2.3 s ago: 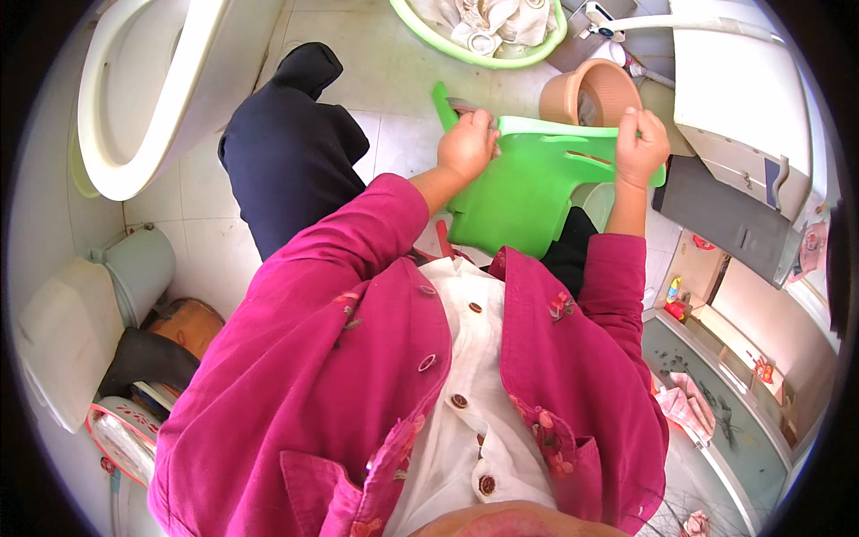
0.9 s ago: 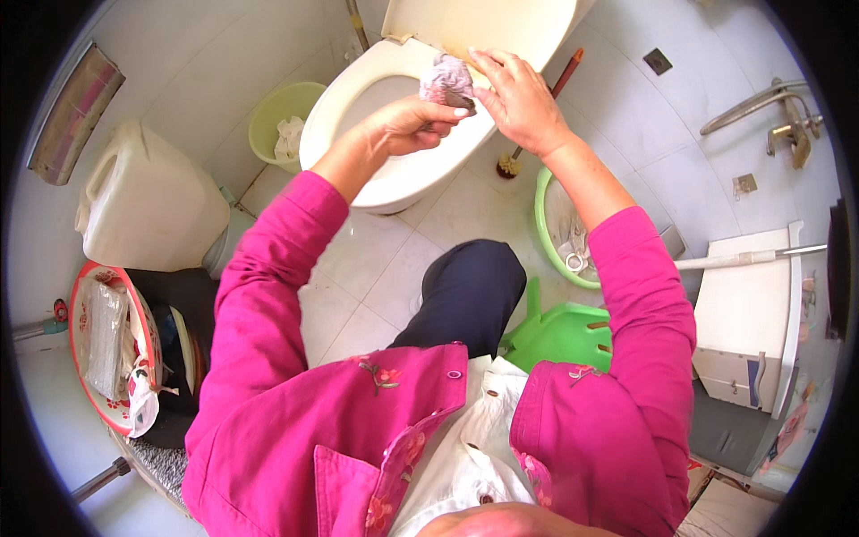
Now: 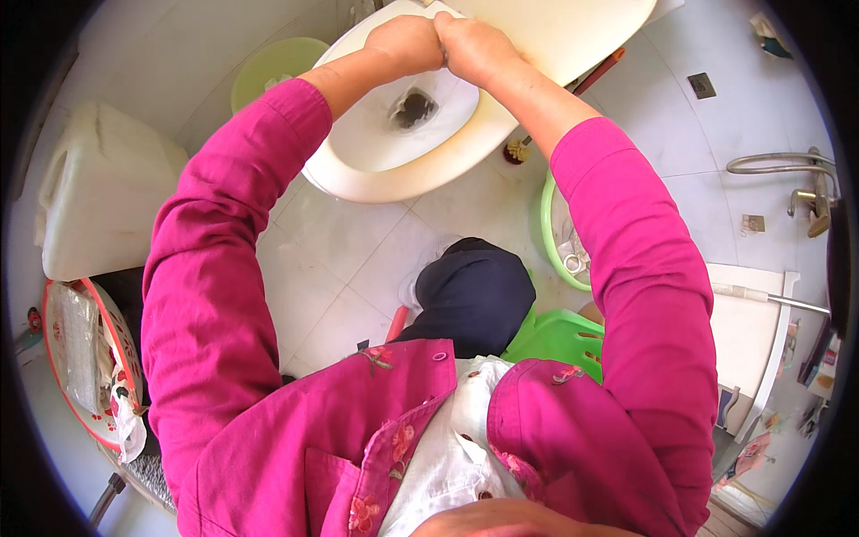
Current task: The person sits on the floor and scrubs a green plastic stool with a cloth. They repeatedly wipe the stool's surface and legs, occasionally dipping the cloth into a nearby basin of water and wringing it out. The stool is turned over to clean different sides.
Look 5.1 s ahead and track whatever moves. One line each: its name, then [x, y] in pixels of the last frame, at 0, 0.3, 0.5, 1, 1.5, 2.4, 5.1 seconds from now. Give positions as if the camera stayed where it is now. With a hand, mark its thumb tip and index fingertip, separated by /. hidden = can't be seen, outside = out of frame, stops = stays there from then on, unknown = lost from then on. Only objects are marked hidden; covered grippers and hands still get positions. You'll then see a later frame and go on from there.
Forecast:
small grayish-pink cloth: [442, 51] [434, 49] [435, 42] [435, 44] [445, 47] [444, 51] [348, 208]
cream toilet seat ring: [407, 110] [407, 110] [407, 110] [407, 110] [407, 110] [407, 110] [501, 18]
left hand: [434, 59]/[427, 58] [428, 46]/[421, 44] [428, 40]/[419, 42] [424, 63]/[415, 60] [433, 54]/[428, 50] [436, 47]/[444, 30] outside
right hand: [450, 45]/[449, 32] [437, 53]/[437, 46] [428, 53]/[429, 50] [444, 49]/[441, 9] [449, 35]/[452, 34] [437, 68]/[447, 66] [360, 216]/[360, 213]

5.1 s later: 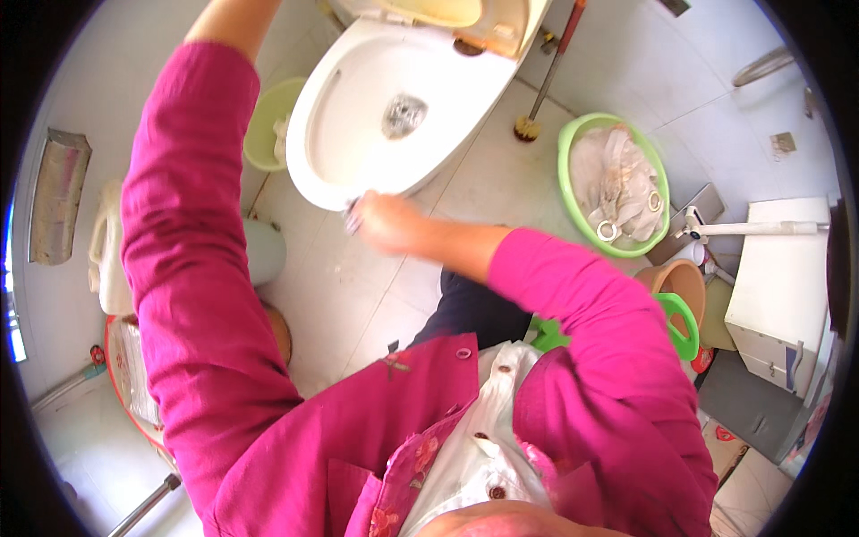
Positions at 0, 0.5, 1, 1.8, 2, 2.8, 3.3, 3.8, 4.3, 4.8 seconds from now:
small grayish-pink cloth: [354, 215] [532, 160] [616, 256] [621, 310] [627, 330] [609, 337] [573, 297] [574, 293] [713, 332] [626, 333]
cream toilet seat ring: [423, 7] [401, 37] [398, 49] [394, 99] stops
left hand: outside [312, 49]/[334, 33] [318, 81]/[343, 59] [644, 298]/[645, 265] [575, 343]/[589, 317] [528, 351]/[563, 331] stops
right hand: [365, 220]/[367, 217] [540, 153]/[532, 141] [631, 253]/[623, 254] [624, 308]/[626, 295] [628, 339]/[636, 331] [607, 345]/[614, 341] [579, 307]/[581, 301] [579, 303]/[582, 295] [702, 338]/[719, 334] [631, 341]/[633, 333]

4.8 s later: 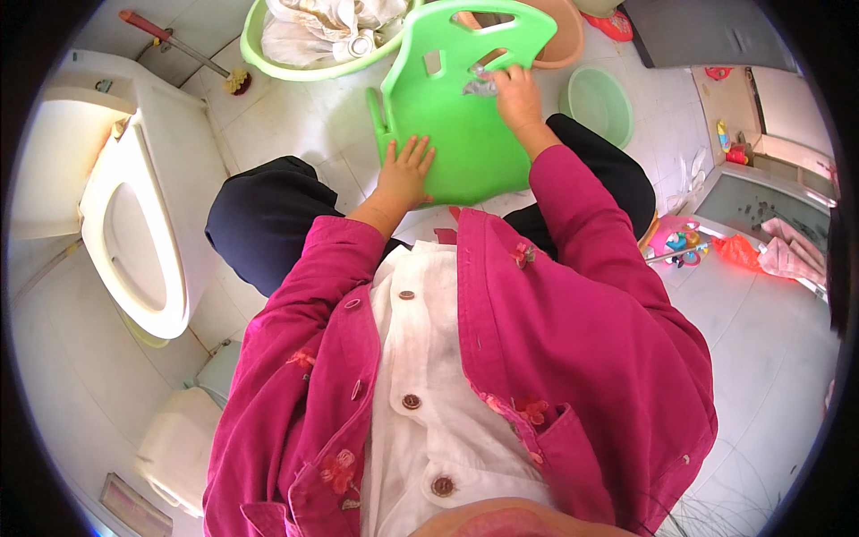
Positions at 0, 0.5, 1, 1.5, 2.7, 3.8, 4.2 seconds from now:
green plastic stool with backrest: [456, 110] [454, 104] [456, 102] [461, 100] [433, 112] [235, 162] [231, 169]
small grayish-pink cloth: [483, 85] [491, 105] [474, 140] [439, 187] [442, 129] [333, 39] [324, 66]
left hand: [428, 200]/[432, 150] [425, 197]/[430, 146] [428, 200]/[432, 148] [423, 196]/[430, 145] [380, 33]/[347, 35] [149, 191]/[142, 210] [149, 218]/[146, 241]
right hand: [498, 84]/[491, 77] [498, 100]/[499, 94] [484, 133]/[480, 122] [452, 190]/[446, 183] [444, 115]/[453, 105] outside [328, 76]/[328, 72]

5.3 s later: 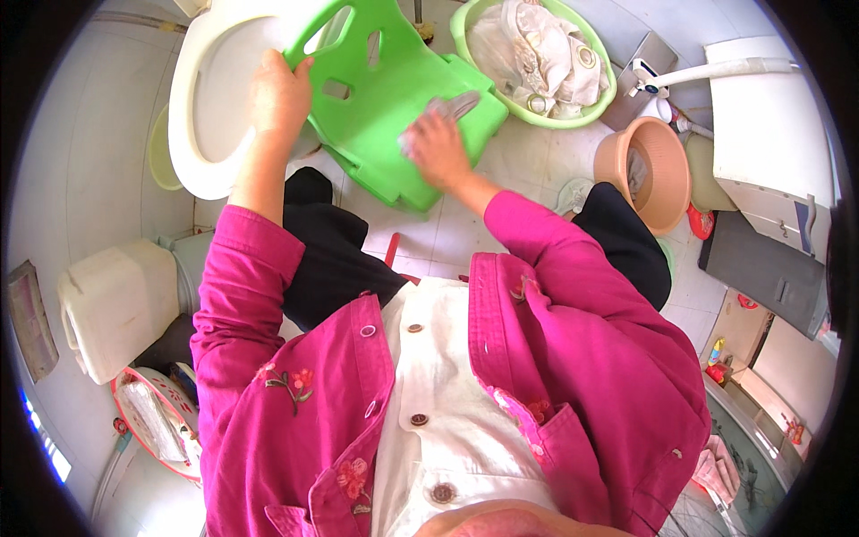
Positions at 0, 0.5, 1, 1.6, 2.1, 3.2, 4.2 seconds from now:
small grayish-pink cloth: [440, 118] [440, 82] [486, 102] [481, 111] [424, 142] [444, 116] [462, 98]
right hand: [413, 153]/[411, 130] [419, 111]/[415, 97] [491, 107]/[488, 96] [486, 116]/[486, 110] [431, 147]/[432, 141] [426, 127]/[425, 121] [434, 105]/[431, 103]

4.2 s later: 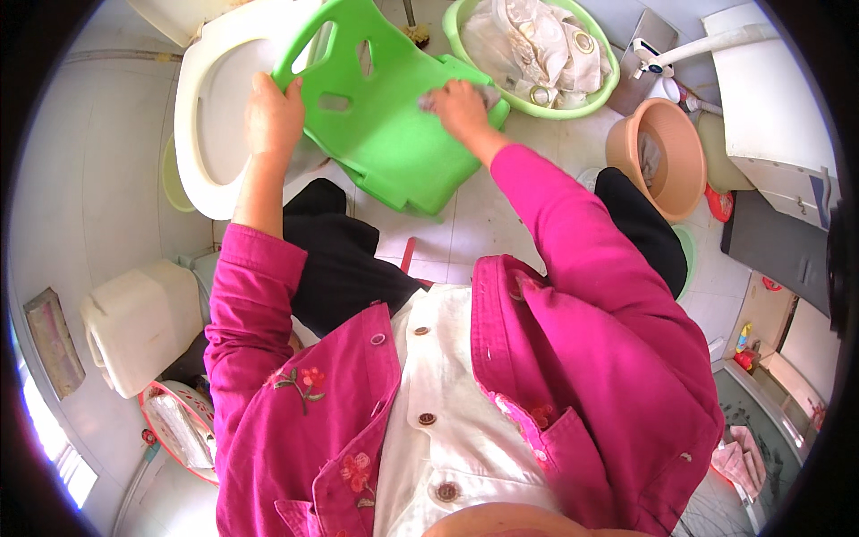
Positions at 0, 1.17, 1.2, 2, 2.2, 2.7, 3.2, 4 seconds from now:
small grayish-pink cloth: [459, 98] [455, 129] [453, 134] [262, 85] [323, 0] [277, 84] outside [340, 21]
left hand: [299, 80]/[274, 92] [299, 83]/[274, 90] [299, 84]/[273, 89] [308, 86]/[300, 80] [316, 89]/[302, 86] [313, 86]/[309, 77] [320, 86]/[307, 82] [317, 89]/[307, 86]
right hand: [432, 108]/[429, 107] [428, 138]/[432, 132] [427, 147]/[431, 140] [264, 92]/[269, 88] [320, 8]/[331, 5] [274, 76]/[277, 70] outside [342, 18]/[349, 15]

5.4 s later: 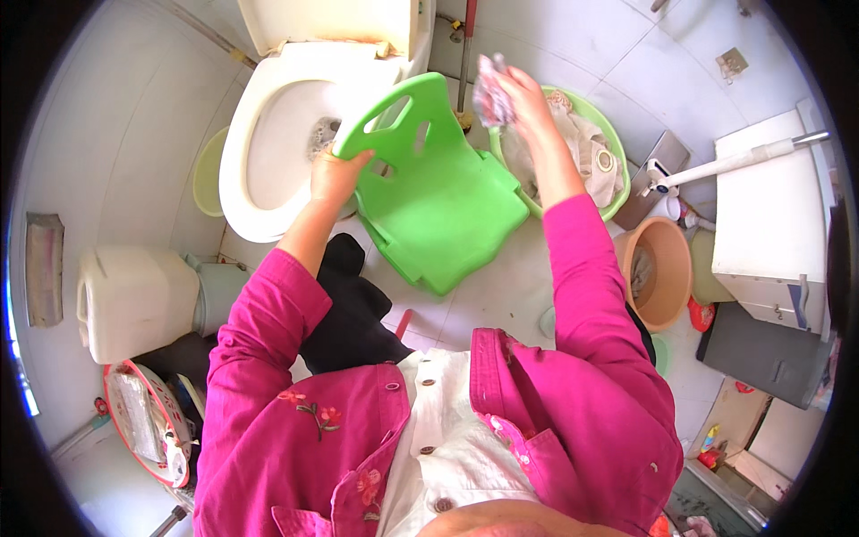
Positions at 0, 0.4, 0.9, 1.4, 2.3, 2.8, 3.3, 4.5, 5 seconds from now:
small grayish-pink cloth: [493, 91] [358, 106] [462, 133] [455, 225] [488, 190] [459, 109] [296, 62] [310, 91] [296, 82]
left hand: [370, 153]/[366, 145] [376, 145]/[371, 139] [371, 147]/[360, 142] [374, 150]/[356, 148] [375, 147]/[360, 146] [410, 106]/[424, 110] [313, 53]/[324, 48] [325, 89]/[330, 96] [316, 69]/[310, 77]
right hand: [496, 74]/[488, 73] [353, 102]/[364, 100] [462, 133]/[470, 127] [460, 230]/[466, 225] [488, 191]/[489, 189] [477, 80]/[456, 63] [261, 3]/[265, 15] [270, 92]/[283, 88] [263, 88]/[276, 92]

